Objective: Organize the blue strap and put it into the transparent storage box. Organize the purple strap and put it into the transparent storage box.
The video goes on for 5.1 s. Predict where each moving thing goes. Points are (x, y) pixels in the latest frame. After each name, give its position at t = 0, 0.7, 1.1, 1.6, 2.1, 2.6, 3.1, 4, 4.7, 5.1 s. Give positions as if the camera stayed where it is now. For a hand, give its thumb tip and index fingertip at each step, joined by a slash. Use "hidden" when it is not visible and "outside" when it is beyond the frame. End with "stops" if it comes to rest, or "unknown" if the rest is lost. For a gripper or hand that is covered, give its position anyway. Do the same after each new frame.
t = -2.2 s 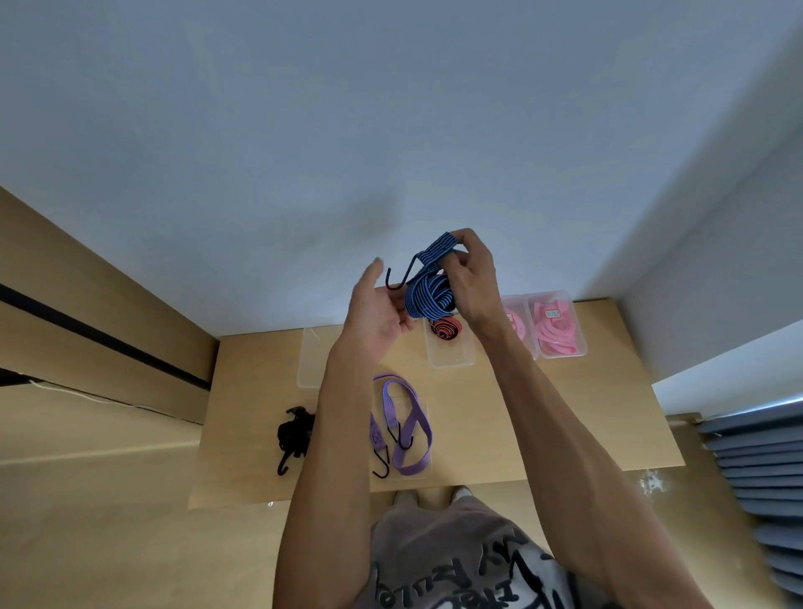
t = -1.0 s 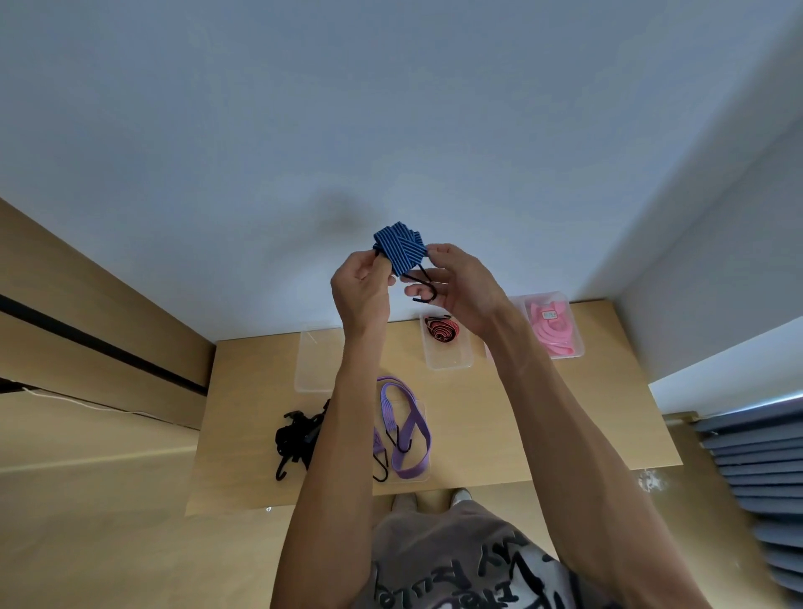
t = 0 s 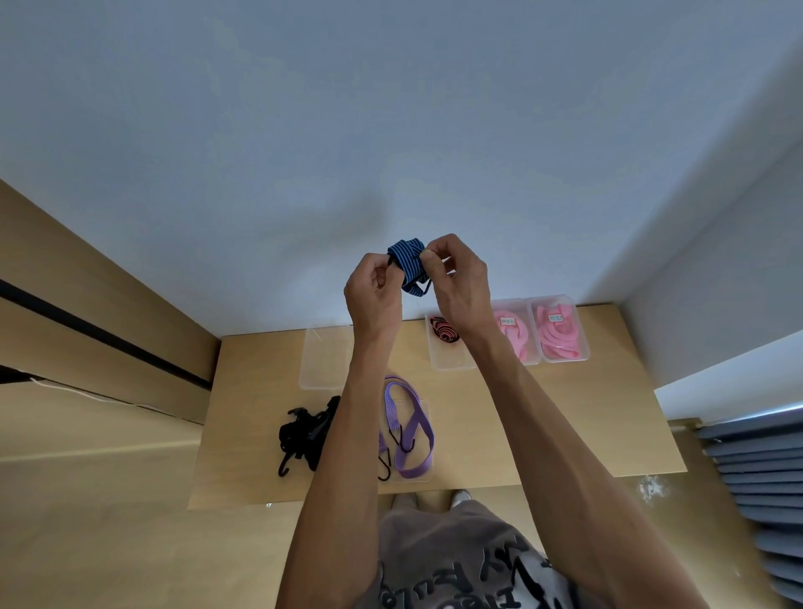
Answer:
blue striped strap with hooks: (409, 264) (437, 327) (448, 347) (450, 339) (450, 347) stops
purple striped strap with hooks: (405, 427) (405, 427) (405, 427) (405, 427) (405, 427) (405, 427) (405, 427) (392, 411) (394, 393) (397, 391)
left hand: (391, 271)/(397, 272) (418, 323)/(424, 336) (440, 343)/(442, 338) (440, 350)/(446, 347) (443, 344)/(441, 340) (443, 343)/(436, 341) (440, 345)/(438, 343) (397, 416)/(390, 426) (383, 391)/(380, 392) (383, 407)/(390, 388)
right hand: (430, 253)/(428, 261) (448, 314)/(450, 318) (459, 338)/(461, 343) (459, 342)/(460, 346) (462, 350)/(459, 352) (463, 357)/(460, 365) (470, 357)/(466, 338) (410, 422)/(414, 419) (416, 404)/(409, 398) (397, 400)/(395, 396)

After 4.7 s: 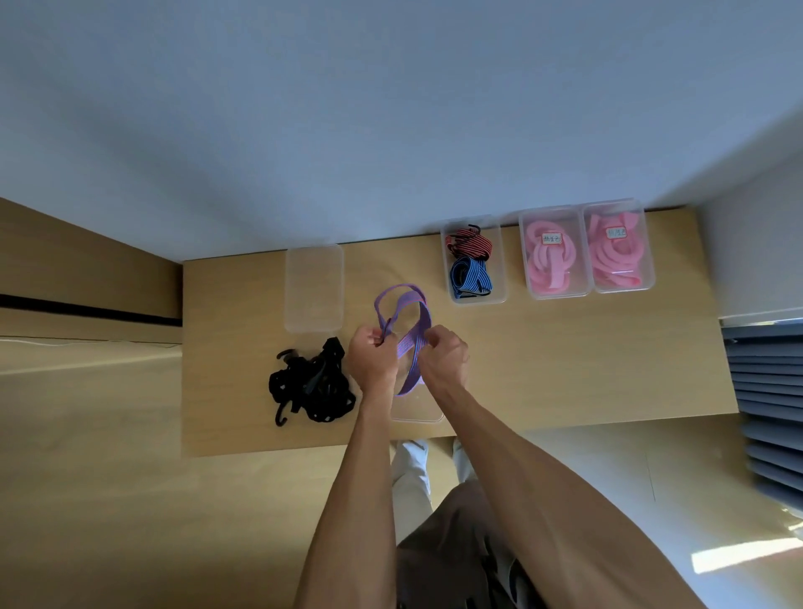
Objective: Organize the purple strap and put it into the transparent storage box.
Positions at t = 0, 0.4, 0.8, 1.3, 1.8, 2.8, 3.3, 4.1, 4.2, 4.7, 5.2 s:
purple striped strap with hooks: (404, 334) (407, 331) (409, 331) (430, 341) (502, 253) (539, 223) (531, 201) (449, 245) (467, 243) (430, 174) (381, 53)
left hand: (391, 335)/(386, 337) (392, 354)/(399, 333) (391, 314)/(391, 299) (440, 253)/(460, 249) (445, 98)/(465, 116) (467, 123)/(496, 134) (507, 70)/outside (429, 190)/(435, 173) (424, 194)/(444, 178) (391, 86)/(389, 80) outside
right hand: (432, 352)/(423, 342) (409, 346)/(405, 339) (402, 364)/(403, 364) (454, 259)/(461, 275) (495, 197)/(494, 166) (557, 86)/(557, 84) (513, 107)/(504, 95) (475, 143)/(466, 148) (475, 154)/(485, 152) (517, 146)/(485, 112) (415, 62)/(439, 53)

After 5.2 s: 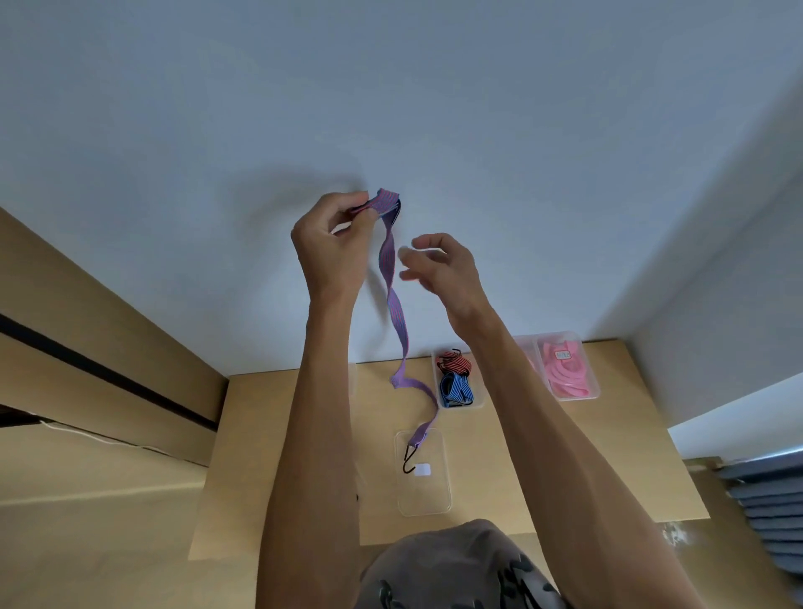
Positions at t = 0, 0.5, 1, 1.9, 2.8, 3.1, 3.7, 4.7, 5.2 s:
purple striped strap with hooks: (388, 251) (417, 191) (408, 267) (404, 298) (394, 285) (398, 279) (396, 262) (400, 251) (404, 250)
left hand: (370, 215)/(369, 202) (381, 196)/(379, 180) (387, 254)/(394, 247) (381, 298)/(389, 286) (373, 283)/(382, 274) (373, 278)/(384, 270) (379, 258)/(386, 250) (375, 237)/(381, 241) (384, 255)/(391, 239)
right hand: (400, 255)/(411, 251) (425, 216)/(430, 224) (420, 272)/(405, 280) (413, 273)/(411, 289) (410, 288)/(419, 304) (426, 278)/(412, 275) (411, 251)/(406, 264) (410, 257)/(407, 234) (415, 248)/(414, 228)

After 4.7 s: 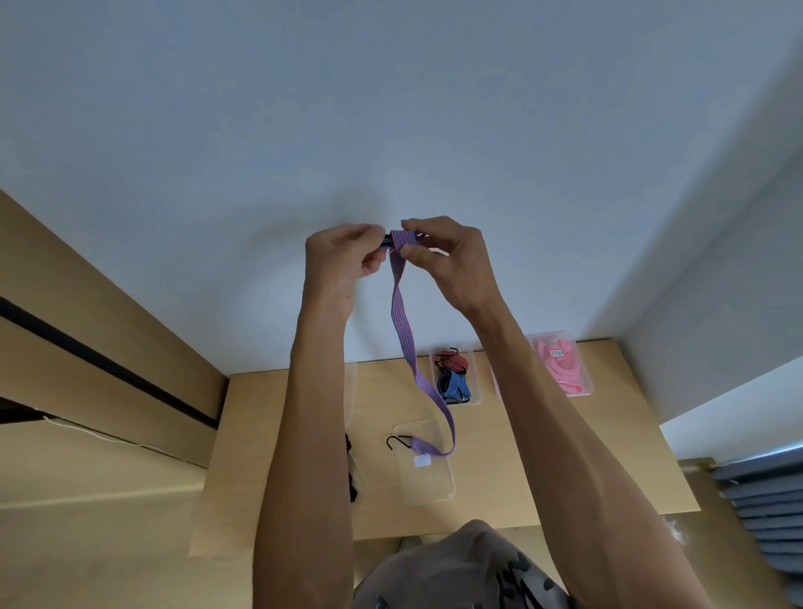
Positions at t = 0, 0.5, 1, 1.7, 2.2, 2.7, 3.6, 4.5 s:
purple striped strap with hooks: (400, 246) (403, 245) (405, 168) (393, 207) (418, 216) (418, 227) (409, 242) (408, 242)
left hand: (377, 233)/(382, 236) (384, 249)/(391, 234) (368, 153)/(390, 187) (370, 226)/(377, 199) (394, 221)/(392, 198) (395, 234)/(402, 217) (394, 246)/(390, 224) (390, 247)/(389, 221)
right hand: (409, 251)/(406, 229) (414, 243)/(413, 225) (418, 175)/(417, 143) (420, 202)/(415, 198) (423, 218)/(426, 206) (421, 242)/(421, 207) (413, 236)/(413, 220) (418, 245)/(442, 195)

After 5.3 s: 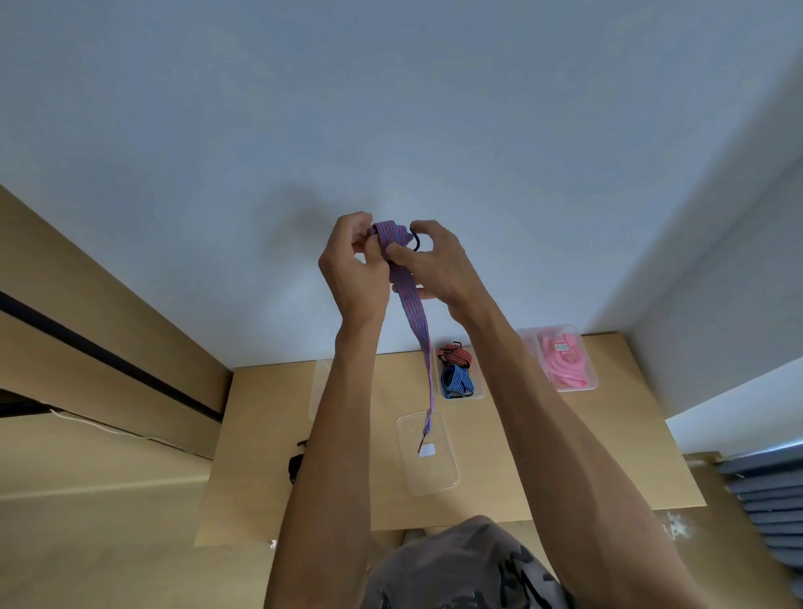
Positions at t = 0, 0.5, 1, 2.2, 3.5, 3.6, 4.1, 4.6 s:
purple striped strap with hooks: (395, 244) (403, 235) (394, 208) (410, 234) (403, 256) (406, 265) (413, 280) (404, 255)
left hand: (367, 245)/(370, 225) (383, 230)/(385, 224) (386, 212)/(391, 214) (396, 242)/(395, 231) (386, 259)/(388, 266) (391, 271)/(394, 272) (397, 281)/(395, 261) (391, 258)/(386, 242)
right hand: (391, 248)/(409, 230) (413, 218)/(398, 243) (402, 196)/(395, 197) (412, 249)/(416, 224) (408, 263)/(409, 245) (411, 257)/(412, 253) (416, 257)/(406, 247) (432, 239)/(403, 257)

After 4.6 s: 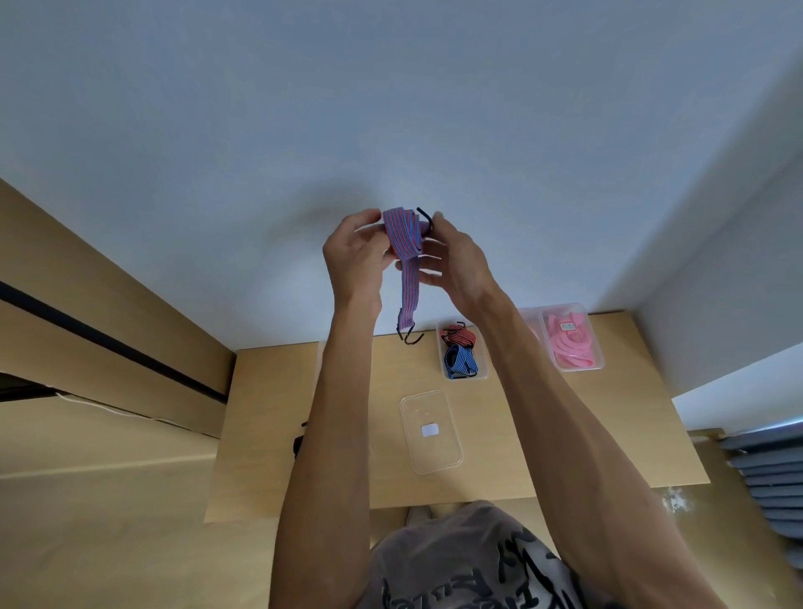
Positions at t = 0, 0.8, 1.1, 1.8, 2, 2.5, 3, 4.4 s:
purple striped strap with hooks: (404, 235) (403, 265) (404, 274) (405, 278) (410, 282) (421, 273) (409, 262) (408, 258)
left hand: (391, 238)/(384, 221) (375, 266)/(389, 253) (383, 277)/(390, 257) (379, 268)/(393, 254) (384, 275)/(406, 259) (399, 276)/(412, 256) (393, 265)/(392, 253) (399, 266)/(395, 250)
right hand: (433, 217)/(403, 237) (440, 274)/(418, 253) (433, 257)/(421, 251) (419, 288)/(396, 276) (430, 263)/(408, 258) (440, 243)/(431, 246) (443, 247)/(427, 239) (419, 258)/(412, 280)

